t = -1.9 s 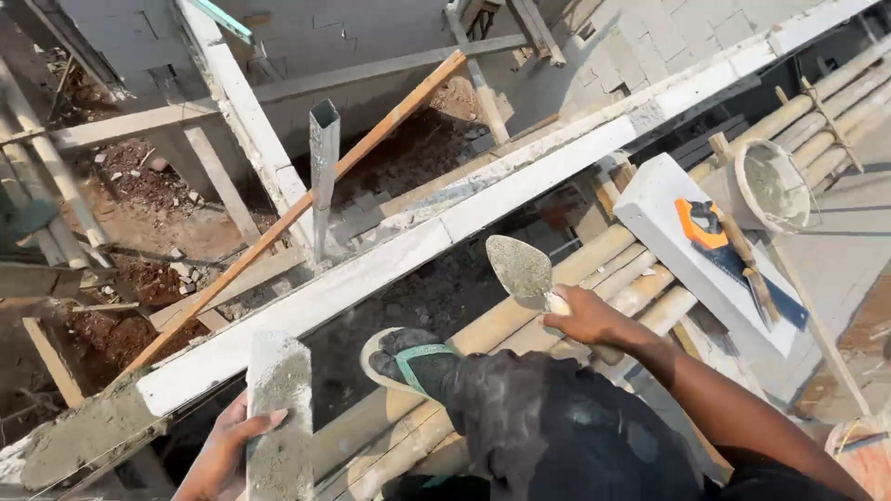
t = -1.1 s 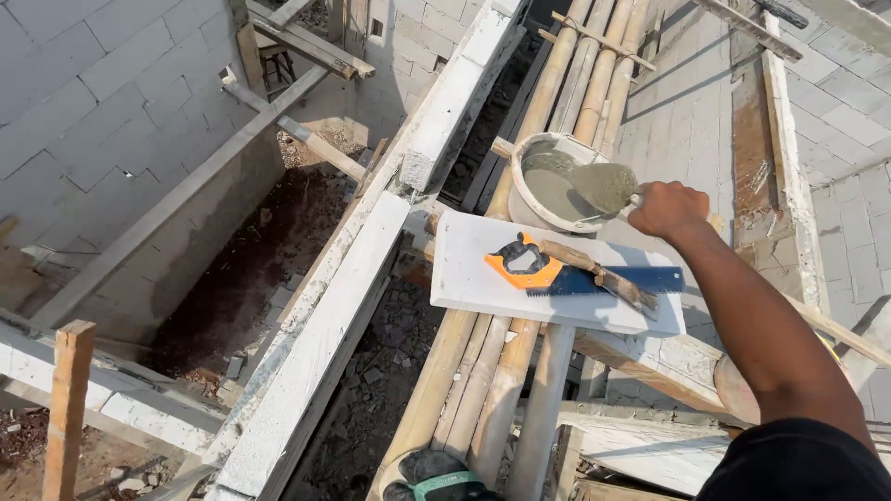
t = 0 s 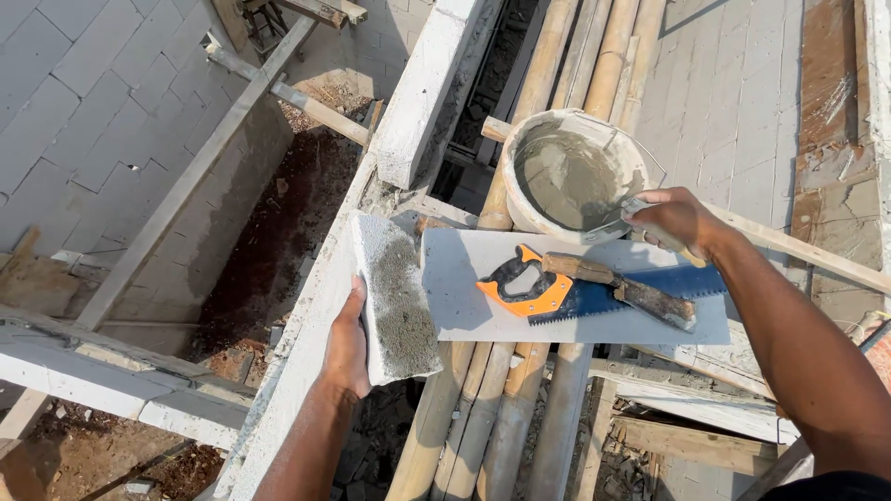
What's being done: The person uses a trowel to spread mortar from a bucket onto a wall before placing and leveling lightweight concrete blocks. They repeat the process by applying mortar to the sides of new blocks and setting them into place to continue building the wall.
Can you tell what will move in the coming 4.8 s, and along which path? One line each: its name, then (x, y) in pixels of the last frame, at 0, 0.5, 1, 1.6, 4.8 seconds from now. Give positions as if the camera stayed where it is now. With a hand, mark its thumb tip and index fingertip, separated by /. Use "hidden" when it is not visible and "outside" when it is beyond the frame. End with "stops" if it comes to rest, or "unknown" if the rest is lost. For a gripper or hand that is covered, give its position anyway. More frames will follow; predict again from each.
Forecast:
metal trowel with wooden handle: (613, 216) (474, 254) outside outside hidden
small cut white concrete block: (397, 296) (400, 354) outside outside outside
left hand: (358, 284)/(389, 284) (325, 357)/(393, 331) outside outside outside
right hand: (627, 218)/(623, 217) (509, 335)/(512, 296) outside outside unknown

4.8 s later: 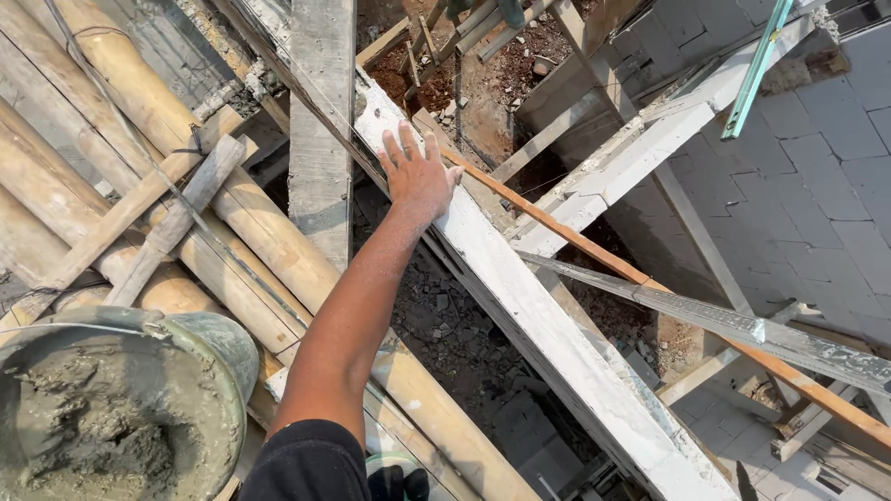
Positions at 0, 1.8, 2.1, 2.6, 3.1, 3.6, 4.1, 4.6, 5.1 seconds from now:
metal trowel with wooden handle: hidden hidden hidden hidden (663, 450) (51, 429) (132, 469) (364, 368) (475, 234)
small cut white concrete block: (386, 128) (384, 130) (384, 130) (402, 135) (395, 149) stops
dark green-grey mortar bucket: (118, 415) (118, 415) (118, 415) (118, 415) (118, 415) (118, 415) (109, 410) (93, 432) (101, 421)
left hand: (458, 169)/(426, 132) (449, 183)/(419, 138) (454, 184)/(424, 143) (447, 176)/(418, 143) (403, 335)/(385, 309) outside outside outside outside

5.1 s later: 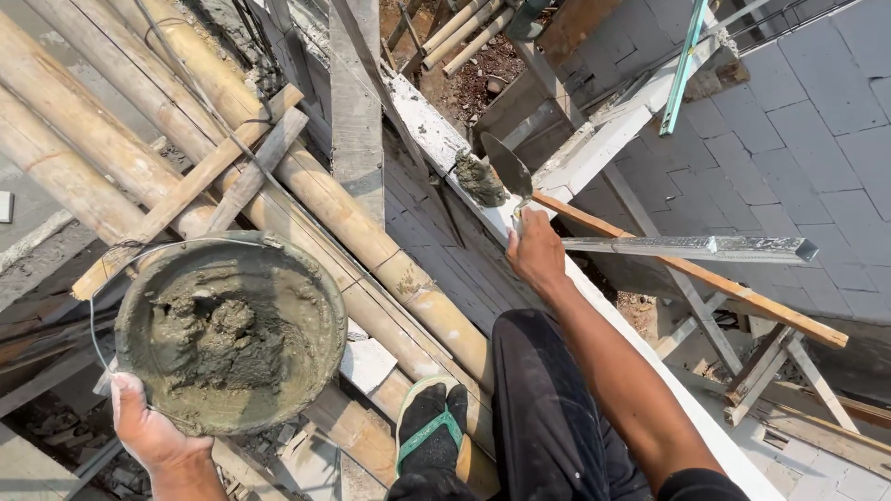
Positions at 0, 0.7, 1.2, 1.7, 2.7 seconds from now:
metal trowel with wooden handle: (511, 178) (481, 206) (503, 227) (491, 214) (280, 354)
right hand: (511, 231)/(523, 213) (473, 226)/(471, 240) (490, 242)/(492, 253) (496, 261)/(510, 251) (317, 375)/(343, 359)

